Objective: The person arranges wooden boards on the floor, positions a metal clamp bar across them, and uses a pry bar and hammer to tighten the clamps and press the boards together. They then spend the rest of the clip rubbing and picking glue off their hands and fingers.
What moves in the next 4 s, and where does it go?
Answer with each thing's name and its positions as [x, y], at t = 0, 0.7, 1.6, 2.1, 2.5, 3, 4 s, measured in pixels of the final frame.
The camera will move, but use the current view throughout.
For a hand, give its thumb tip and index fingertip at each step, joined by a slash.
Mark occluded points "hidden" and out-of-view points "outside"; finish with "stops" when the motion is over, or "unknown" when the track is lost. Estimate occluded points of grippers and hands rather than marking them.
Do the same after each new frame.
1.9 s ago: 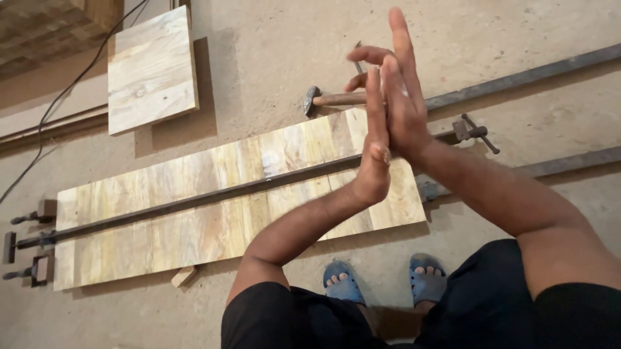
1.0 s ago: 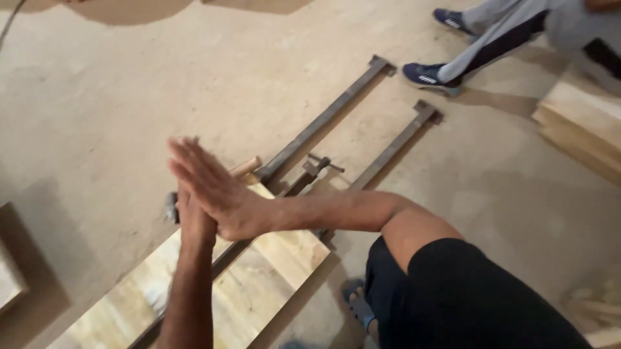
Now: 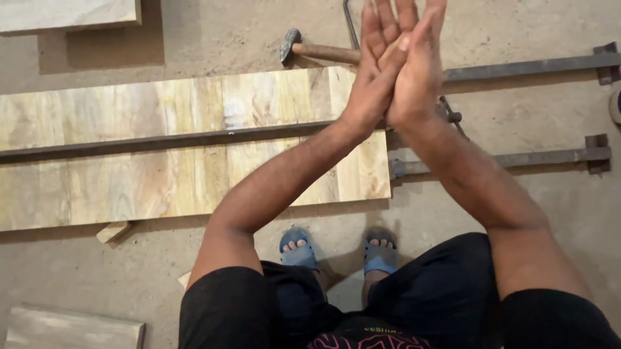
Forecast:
left hand: [404, 48]/[384, 12] [303, 6]/outside [325, 39]/[419, 61] [349, 56]/[410, 58] [328, 46]/[410, 51] [335, 48]/[413, 58] [415, 59]/outside
right hand: [431, 29]/outside [410, 66]/[445, 1] [395, 65]/[396, 52] [400, 50]/[399, 54] [429, 38]/[413, 21] [405, 62]/[406, 46] [401, 31]/outside

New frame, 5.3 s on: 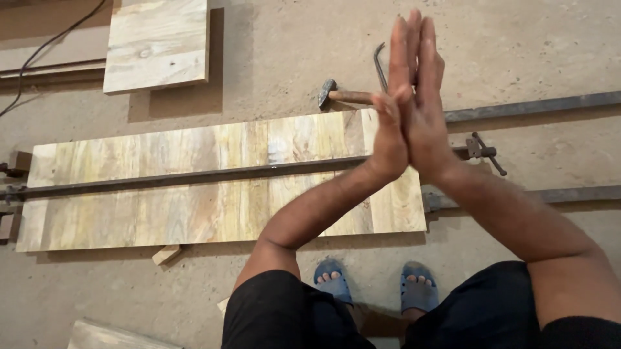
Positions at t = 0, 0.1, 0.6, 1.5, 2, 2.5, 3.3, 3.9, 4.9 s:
left hand: [374, 105]/[392, 34] [378, 103]/[390, 36] [360, 91]/[348, 42] [435, 138]/[413, 80] [408, 119]/[388, 82] [394, 119]/[390, 75] [320, 102]/[377, 83] [352, 131]/[383, 89] [339, 112]/[378, 93]
right hand: [420, 91]/[432, 36] [460, 71]/[432, 20] [377, 138]/[389, 76] [504, 60]/[415, 38] [441, 59]/[379, 43] [428, 73]/[413, 54] [406, 127]/[414, 102] [400, 125]/[413, 118] [409, 121]/[407, 122]

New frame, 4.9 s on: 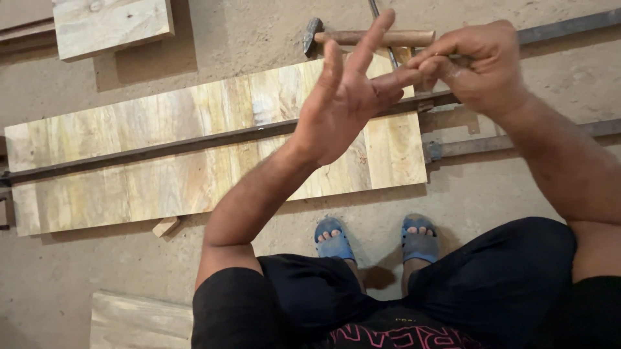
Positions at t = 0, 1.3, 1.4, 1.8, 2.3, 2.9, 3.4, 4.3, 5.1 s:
left hand: [328, 61]/[380, 26] [330, 63]/[394, 37] [331, 63]/[395, 37] [339, 75]/[395, 41] [343, 83]/[399, 52] [334, 87]/[401, 58] [333, 83]/[399, 58] [334, 95]/[393, 48] [315, 70]/[386, 47]
right hand: [421, 62]/[417, 63] [415, 95]/[401, 79] [421, 94]/[400, 80] [411, 106]/[414, 83] [389, 122]/[407, 94] [425, 114]/[398, 97] [417, 119]/[396, 100] [432, 90]/[403, 87] [403, 99]/[401, 66]

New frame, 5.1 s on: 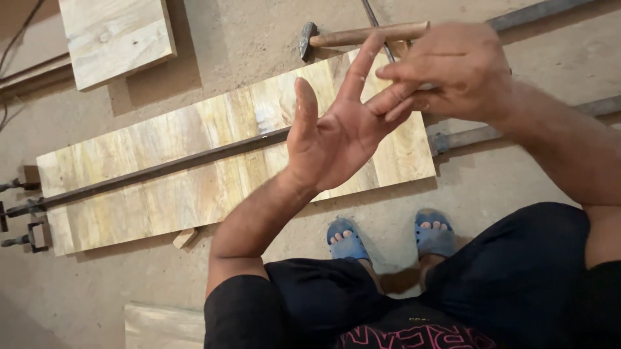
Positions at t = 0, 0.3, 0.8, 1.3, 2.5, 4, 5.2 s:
left hand: [296, 86]/[367, 54] [299, 84]/[370, 53] [314, 98]/[383, 51] [297, 91]/[371, 55] [288, 89]/[362, 48] [368, 165]/[380, 65] [318, 134]/[358, 59]
right hand: [390, 104]/[382, 72] [400, 104]/[382, 82] [400, 78]/[402, 80] [398, 110]/[400, 83] [422, 86]/[427, 57] [413, 98]/[422, 78] [424, 77]/[406, 80]

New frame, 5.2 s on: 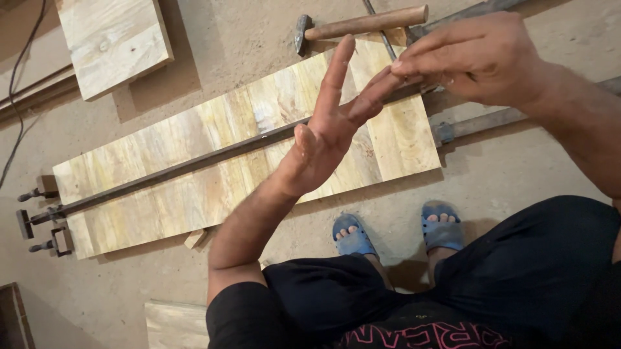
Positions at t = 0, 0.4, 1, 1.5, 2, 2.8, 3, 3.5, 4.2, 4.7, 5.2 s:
left hand: [300, 138]/[345, 51] [303, 126]/[349, 54] [259, 94]/[329, 38] [258, 97]/[323, 37] [261, 97]/[328, 41] [281, 109]/[328, 38] [300, 141]/[333, 48] [306, 150]/[358, 53] [321, 157]/[374, 66] [308, 135]/[363, 67] [304, 128]/[356, 64]
right hand: [421, 63]/[401, 69] [409, 87]/[407, 73] [412, 45]/[429, 47] [397, 90]/[396, 64] [402, 94]/[398, 86] [391, 103]/[395, 56] [382, 116]/[383, 92] [401, 114]/[390, 101] [393, 143]/[390, 131] [388, 137]/[384, 128] [392, 138]/[382, 117]

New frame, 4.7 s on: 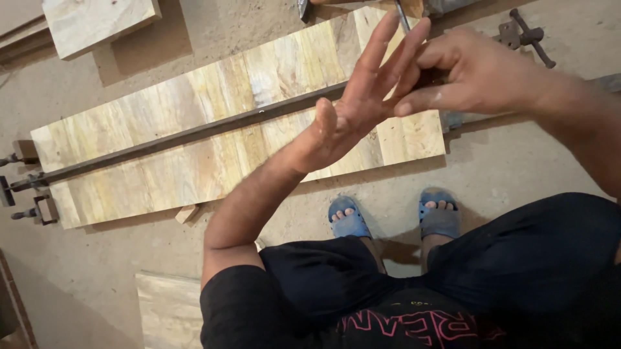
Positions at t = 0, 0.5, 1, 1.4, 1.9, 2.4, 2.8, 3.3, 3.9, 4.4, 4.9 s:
left hand: [319, 110]/[384, 30] [314, 101]/[377, 25] [274, 69]/[355, 1] [262, 57]/outside [285, 62]/outside [307, 75]/[420, 63] [338, 92]/[436, 80] [359, 106]/[433, 84] [348, 101]/[425, 88] [347, 98]/[423, 86] [342, 99]/[416, 81]
right hand: [402, 114]/[397, 104] [407, 115]/[396, 90] [402, 83]/[397, 59] [391, 89]/[392, 61] [419, 98]/[430, 79] [415, 75]/[403, 46] [404, 109]/[407, 80] [401, 125]/[424, 99] [439, 104]/[403, 86] [406, 123]/[393, 88] [422, 101]/[389, 82]

